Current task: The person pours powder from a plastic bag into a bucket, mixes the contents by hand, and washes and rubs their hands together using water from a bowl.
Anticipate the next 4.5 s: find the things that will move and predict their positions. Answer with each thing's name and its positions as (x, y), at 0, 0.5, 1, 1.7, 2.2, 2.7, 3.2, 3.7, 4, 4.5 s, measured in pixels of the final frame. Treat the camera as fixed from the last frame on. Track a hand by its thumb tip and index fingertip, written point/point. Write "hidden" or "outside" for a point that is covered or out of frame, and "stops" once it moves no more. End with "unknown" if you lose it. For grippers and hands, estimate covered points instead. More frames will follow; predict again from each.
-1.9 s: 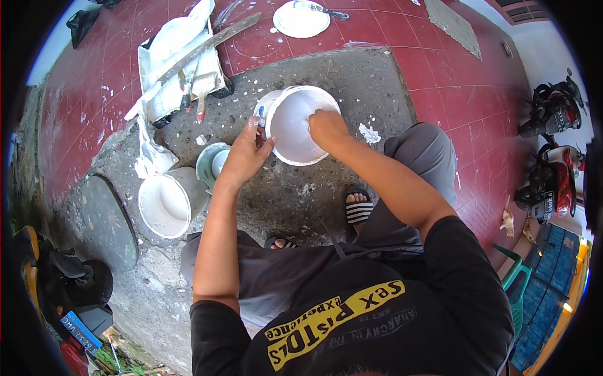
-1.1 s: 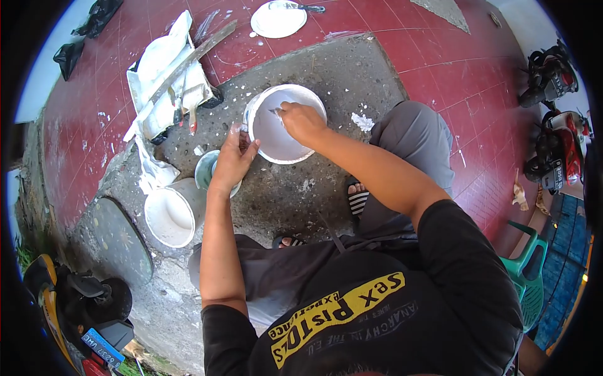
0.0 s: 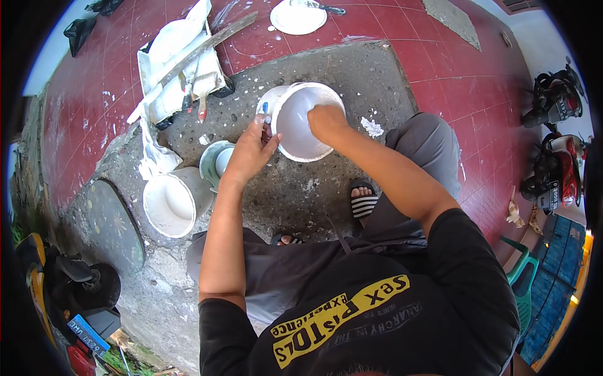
white paint bucket with blue printed label: (302, 120) (305, 122) (304, 125) (303, 125) (302, 125) (280, 111) (276, 108) (276, 115) (281, 117) (280, 117)
left hand: (279, 136)/(269, 127) (282, 138)/(272, 125) (284, 142)/(273, 129) (285, 144)/(275, 129) (283, 143)/(273, 128) (253, 126)/(243, 119) (251, 124)/(245, 125) (260, 134)/(251, 112) (277, 140)/(273, 116) (266, 135)/(261, 113)
right hand: (317, 118)/(316, 119) (310, 131)/(309, 132) (318, 121)/(318, 120) (305, 137)/(305, 134) (319, 115)/(319, 115) (303, 107)/(311, 105) (307, 100)/(316, 98) (301, 115)/(303, 113) (307, 115)/(306, 114) (297, 126)/(297, 126)

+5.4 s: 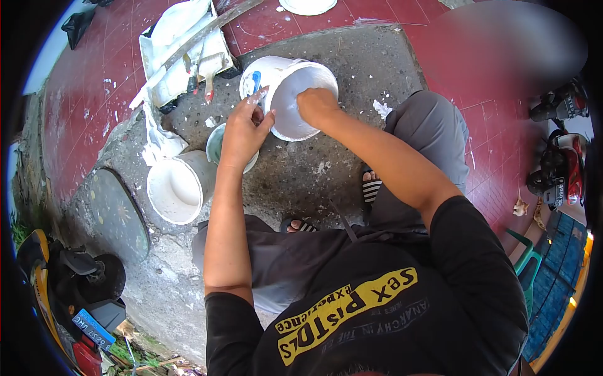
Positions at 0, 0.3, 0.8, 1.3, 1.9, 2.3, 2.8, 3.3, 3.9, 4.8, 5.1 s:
white paint bucket with blue printed label: (290, 97) (287, 97) (284, 95) (278, 93) (276, 99) (270, 101) stops
left hand: (273, 114)/(267, 92) (270, 113)/(263, 92) (261, 106)/(252, 92) (253, 104)/(244, 110) (258, 110)/(250, 90) (252, 112)/(245, 91) (251, 105)/(242, 110) (248, 107)/(239, 93) (250, 107)/(241, 93) (257, 104)/(246, 97) (258, 104)/(246, 102)
right hand: (306, 103)/(306, 105) (300, 86)/(299, 82) (293, 82)/(291, 81) (276, 99)/(273, 101) (291, 107)/(292, 106) (292, 99)/(296, 97) (282, 106)/(283, 107) (287, 96)/(286, 97) (294, 95)/(294, 96) (290, 107)/(293, 106) (278, 108)/(285, 107)

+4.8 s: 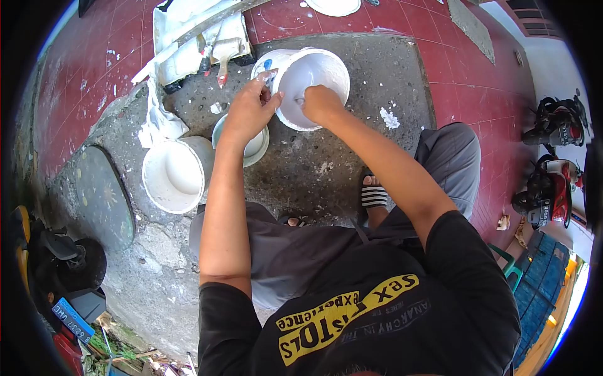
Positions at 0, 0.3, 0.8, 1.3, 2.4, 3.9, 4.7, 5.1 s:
white paint bucket with blue printed label: (303, 87) (304, 88) (304, 87) (311, 86) (319, 90) (306, 86) stops
left hand: (282, 94)/(270, 85) (283, 95)/(270, 90) (284, 96)/(275, 75) (286, 95)/(274, 89) (292, 99)/(280, 97) (88, 182)/(96, 174) (121, 195)/(132, 183) (147, 178)/(156, 162)
right hand: (307, 103)/(310, 103) (296, 103)/(302, 102) (318, 97)/(318, 98) (337, 96)/(336, 93) (346, 104)/(347, 101) (175, 120)/(174, 131) (145, 170)/(146, 172) (138, 195)/(148, 183)

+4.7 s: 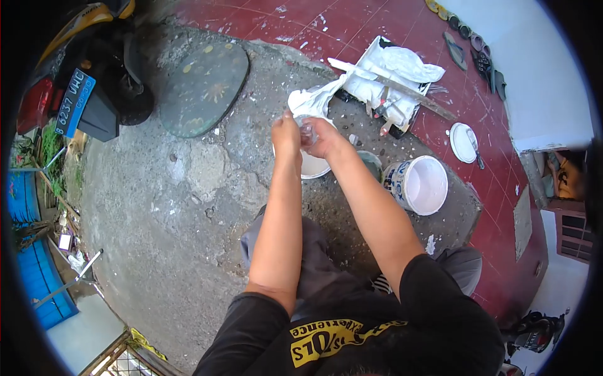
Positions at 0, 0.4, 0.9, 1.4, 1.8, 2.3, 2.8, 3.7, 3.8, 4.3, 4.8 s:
left hand: (288, 111)/(297, 116) (289, 124)/(305, 124) (292, 128)/(299, 126) (301, 120)/(304, 124) (304, 118)/(314, 124) (319, 113)/(326, 119) (346, 105)/(354, 112) (372, 98)/(374, 102) (383, 105)/(380, 106) (384, 97)/(390, 101) (343, 87)/(353, 101)
right hand: (302, 120)/(304, 122) (294, 127)/(293, 128) (299, 132)/(291, 130) (316, 151)/(305, 139) (314, 146)/(307, 125) (316, 144)/(311, 110) (331, 135)/(333, 96) (374, 141)/(374, 105) (377, 142)/(377, 107) (381, 149)/(376, 112) (357, 156)/(347, 123)

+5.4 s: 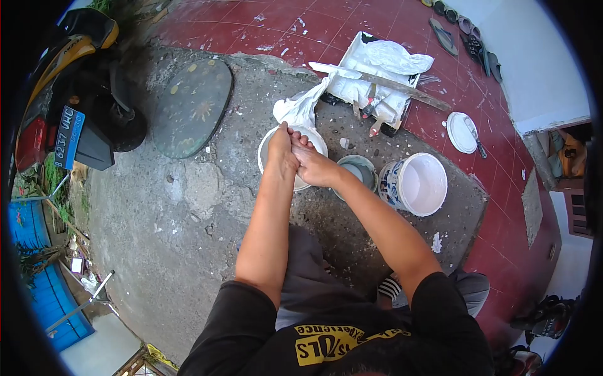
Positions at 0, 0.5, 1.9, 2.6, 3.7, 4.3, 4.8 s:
left hand: (286, 120)/(292, 129) (280, 150)/(283, 150) (303, 133)/(313, 143) (295, 142)/(302, 141) (287, 133)/(302, 135) (284, 121)/(304, 122) (296, 121)/(316, 126)
right hand: (297, 164)/(284, 134) (286, 159)/(293, 160) (294, 160)/(295, 153) (287, 159)/(286, 144) (284, 138)/(283, 144) (302, 156)/(291, 128) (319, 160)/(308, 133)

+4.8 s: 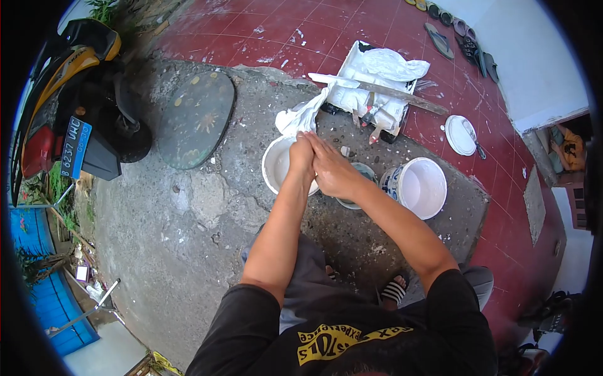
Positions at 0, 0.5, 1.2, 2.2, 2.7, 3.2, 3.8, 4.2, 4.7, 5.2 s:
left hand: (297, 131)/(317, 136) (323, 117)/(317, 123) (367, 134)/(344, 112) (376, 149)/(362, 120) (390, 155)/(385, 120) (390, 146)/(391, 133) (356, 119)/(366, 129) (319, 118)/(327, 122) (302, 131)/(299, 148) (331, 130)/(332, 145)
right hand: (320, 169)/(309, 143) (327, 138)/(318, 141) (353, 124)/(354, 134) (352, 131)/(364, 135) (368, 114)/(363, 119) (386, 108)/(381, 119) (360, 146)/(359, 124) (351, 141)/(345, 130) (349, 162)/(355, 170) (347, 181)/(348, 183)

